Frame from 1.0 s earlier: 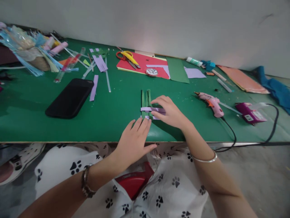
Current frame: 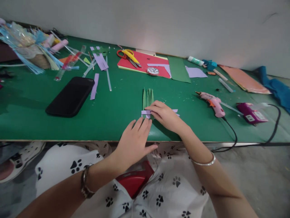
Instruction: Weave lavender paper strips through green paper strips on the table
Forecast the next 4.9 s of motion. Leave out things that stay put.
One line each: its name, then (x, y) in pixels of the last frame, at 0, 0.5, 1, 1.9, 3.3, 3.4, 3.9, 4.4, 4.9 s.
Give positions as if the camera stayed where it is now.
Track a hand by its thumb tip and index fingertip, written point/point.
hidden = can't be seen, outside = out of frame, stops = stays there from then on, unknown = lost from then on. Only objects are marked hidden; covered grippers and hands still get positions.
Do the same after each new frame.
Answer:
lavender paper strip: (147, 113) (148, 113) (149, 113) (151, 113) (158, 114) stops
left hand: (156, 144)/(150, 122) (157, 144)/(150, 123) (150, 134)/(144, 114) (157, 140)/(152, 117) (147, 139)/(146, 118) (147, 139)/(146, 118) (146, 140)/(145, 119) (146, 142)/(146, 119) (145, 143)/(146, 118)
right hand: (151, 112)/(144, 112) (153, 112)/(145, 112) (153, 112)/(146, 113) (159, 113)/(157, 117) (158, 119)/(154, 117) (159, 118)/(156, 117) (160, 119)/(158, 117) (155, 118)/(155, 115) (152, 119)/(152, 111)

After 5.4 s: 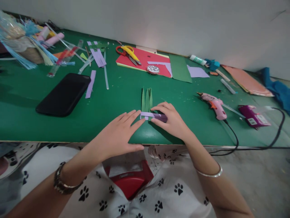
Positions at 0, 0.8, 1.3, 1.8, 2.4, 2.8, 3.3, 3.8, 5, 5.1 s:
left hand: (143, 147)/(144, 120) (144, 148)/(143, 120) (143, 148)/(143, 119) (143, 148)/(143, 120) (142, 147)/(142, 120) (143, 147)/(142, 120) (145, 149)/(143, 121) (149, 150)/(149, 122) (149, 148)/(148, 121) (148, 147)/(149, 121)
right hand: (151, 119)/(150, 112) (150, 117)/(152, 117) (148, 116)/(150, 115) (148, 116)/(151, 117) (151, 115)/(152, 115) (152, 116)/(154, 118) (154, 113)/(157, 118) (155, 113)/(157, 117) (155, 113)/(156, 114) (156, 114)/(156, 113)

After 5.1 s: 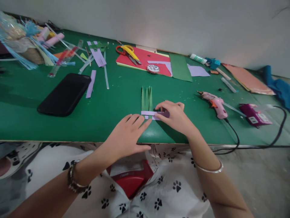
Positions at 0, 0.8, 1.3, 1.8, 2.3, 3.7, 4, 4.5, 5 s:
lavender paper strip: (156, 113) (157, 114) (160, 114) (162, 115) (152, 114) (162, 115) stops
right hand: (156, 113)/(156, 113) (159, 113)/(161, 118) (164, 113)/(166, 118) (171, 112)/(171, 118) (151, 123)/(148, 109) (149, 94)/(145, 91) (152, 91)/(152, 92) (146, 88)/(146, 89) (147, 86)/(145, 87)

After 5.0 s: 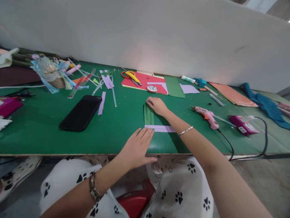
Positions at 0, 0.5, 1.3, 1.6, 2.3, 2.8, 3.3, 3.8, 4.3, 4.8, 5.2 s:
doubled lavender paper strips: (102, 103) (102, 103) (102, 103) (101, 106) (128, 100) (178, 113) (166, 119) (158, 112) (157, 113) (158, 112) (158, 109)
left hand: (156, 160)/(152, 133) (156, 157)/(153, 133) (154, 155)/(154, 134) (154, 156)/(154, 139) (155, 156)/(154, 132) (153, 140)/(152, 124) (152, 119)/(150, 124) (148, 115)/(146, 118) (144, 114)/(139, 120) (147, 118)/(143, 123) (142, 112)/(142, 119)
right hand: (148, 103)/(146, 103) (149, 102)/(146, 103) (116, 99)/(105, 97) (102, 105)/(98, 98) (121, 92)/(119, 100) (170, 107)/(165, 113) (157, 113)/(156, 117) (161, 111)/(163, 110) (160, 110)/(161, 114) (162, 109)/(163, 114) (164, 106)/(164, 111)

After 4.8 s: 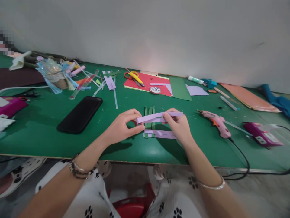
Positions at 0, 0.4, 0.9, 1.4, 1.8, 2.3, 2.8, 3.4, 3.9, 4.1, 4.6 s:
doubled lavender paper strips: (159, 117) (159, 114) (161, 115) (158, 115) (155, 115) (142, 115) (129, 116) (127, 113) (123, 115) (124, 116) (128, 119)
left hand: (145, 124)/(141, 128) (140, 117)/(140, 124) (140, 118)/(137, 125) (135, 116)/(134, 121) (133, 116)/(131, 122) (128, 116)/(125, 121) (123, 117)/(119, 120) (119, 113)/(117, 118) (117, 112)/(116, 118) (117, 113)/(116, 119) (124, 116)/(122, 121)
right hand: (163, 114)/(164, 119) (165, 111)/(166, 116) (166, 112)/(166, 118) (163, 112)/(163, 117) (162, 114)/(161, 118) (156, 119)/(155, 121) (153, 130)/(151, 127) (150, 124)/(147, 118) (156, 114)/(143, 117) (155, 116)/(146, 119) (148, 113)/(150, 118)

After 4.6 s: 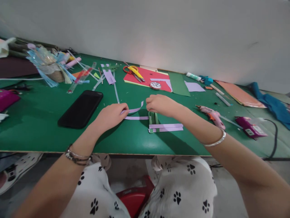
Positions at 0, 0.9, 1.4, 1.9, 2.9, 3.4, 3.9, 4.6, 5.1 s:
doubled lavender paper strips: (131, 114) (130, 113) (131, 110) (136, 113) (141, 106) (146, 111) (142, 113) (141, 109) (140, 110)
left hand: (128, 111)/(125, 116) (127, 109)/(124, 114) (127, 108)/(125, 112) (133, 112)/(131, 116) (137, 105)/(137, 109) (138, 111)/(138, 115) (140, 114)/(140, 111) (136, 114)/(137, 116) (135, 113)/(137, 116)
right hand: (151, 108)/(152, 113) (152, 110)/(152, 114) (152, 110)/(150, 113) (151, 111)/(151, 114) (155, 119)/(153, 122) (154, 120)/(150, 123) (153, 107)/(143, 106) (155, 105)/(150, 97) (152, 108)/(147, 103)

